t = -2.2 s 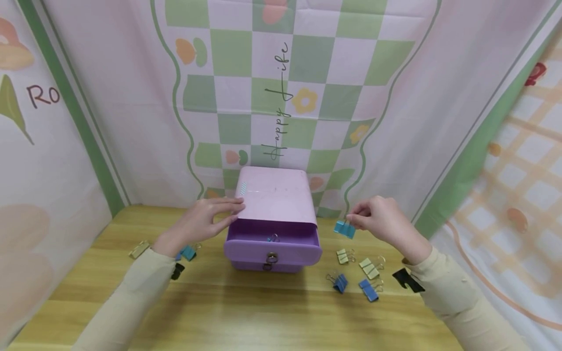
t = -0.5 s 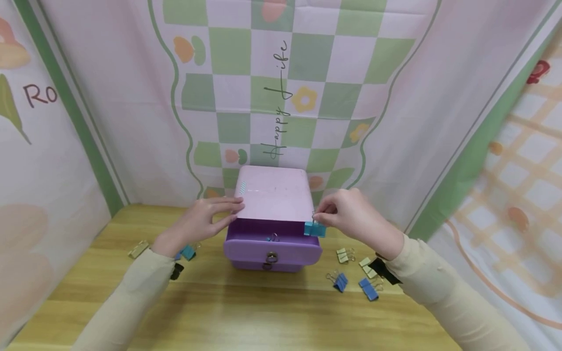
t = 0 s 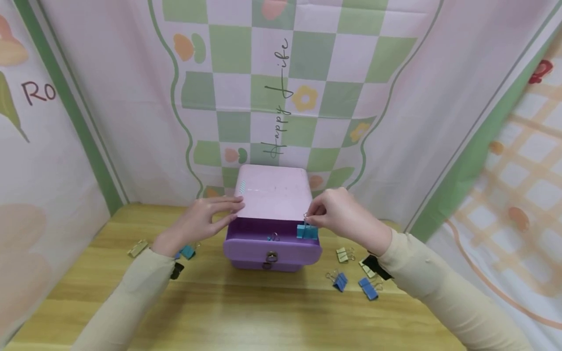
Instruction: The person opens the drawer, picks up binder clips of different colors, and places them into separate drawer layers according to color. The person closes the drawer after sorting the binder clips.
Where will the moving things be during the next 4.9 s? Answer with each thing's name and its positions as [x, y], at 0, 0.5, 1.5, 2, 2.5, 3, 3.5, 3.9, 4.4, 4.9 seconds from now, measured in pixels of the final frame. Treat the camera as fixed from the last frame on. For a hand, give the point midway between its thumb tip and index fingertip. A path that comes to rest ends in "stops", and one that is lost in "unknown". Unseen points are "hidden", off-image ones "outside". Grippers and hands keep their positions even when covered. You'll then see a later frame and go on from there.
teal binder clip: [307, 231] [297, 233] [292, 239] [289, 238] stops
right hand: [318, 221] [308, 224] [303, 234] [302, 234] [303, 234] [305, 232] [309, 229] [313, 228] [318, 224] [320, 213]

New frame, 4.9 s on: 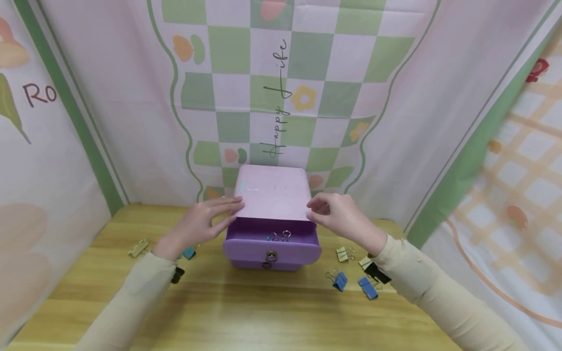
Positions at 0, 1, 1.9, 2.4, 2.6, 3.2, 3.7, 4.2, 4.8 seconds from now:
left hand: [251, 212] [238, 215] [219, 224] [210, 231] [208, 233] stops

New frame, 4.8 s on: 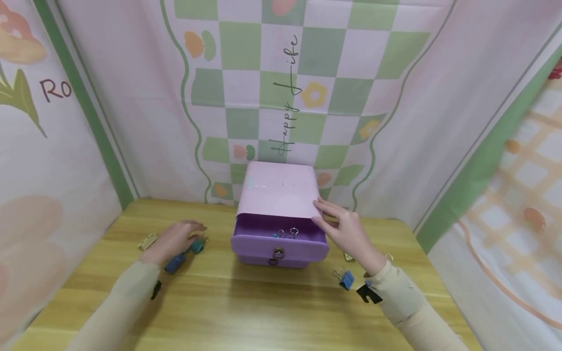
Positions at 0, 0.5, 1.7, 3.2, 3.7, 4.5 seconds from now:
teal binder clip: [198, 246] [198, 246] [193, 253] [205, 247] [210, 236] [211, 229]
left hand: [215, 233] [215, 235] [212, 241] [218, 234] [219, 225] [222, 216]

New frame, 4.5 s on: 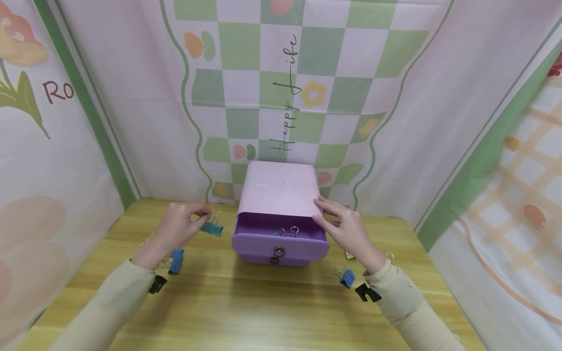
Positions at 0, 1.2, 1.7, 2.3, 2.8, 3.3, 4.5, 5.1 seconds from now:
teal binder clip: [212, 228] [225, 216] [233, 214] [245, 216] [251, 222] [253, 226] [261, 230] [262, 231]
left hand: [223, 216] [237, 203] [249, 201] [263, 203] [271, 210] [272, 221] [277, 227] [280, 225]

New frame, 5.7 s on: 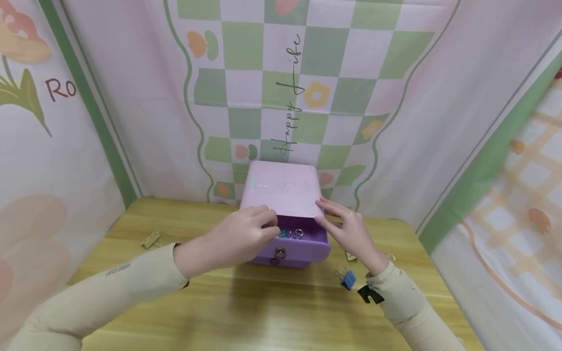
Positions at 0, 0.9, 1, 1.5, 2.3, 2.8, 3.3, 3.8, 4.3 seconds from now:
purple drawer with metal ring pull: [281, 247] [281, 247] [281, 247] [282, 245] [281, 242] [281, 241] [281, 236] [282, 234] [282, 231]
left hand: [285, 232] [293, 261] [293, 263] [291, 262] [291, 257] [292, 260] [290, 256] [291, 251] [292, 247]

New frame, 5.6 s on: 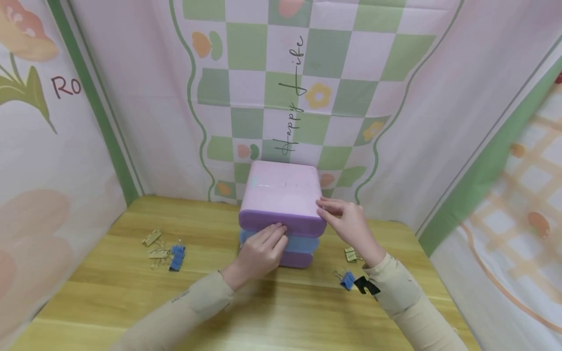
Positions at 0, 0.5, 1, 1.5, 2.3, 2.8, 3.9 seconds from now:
left hand: [294, 238] [294, 238] [293, 239] [291, 246] [293, 253] stops

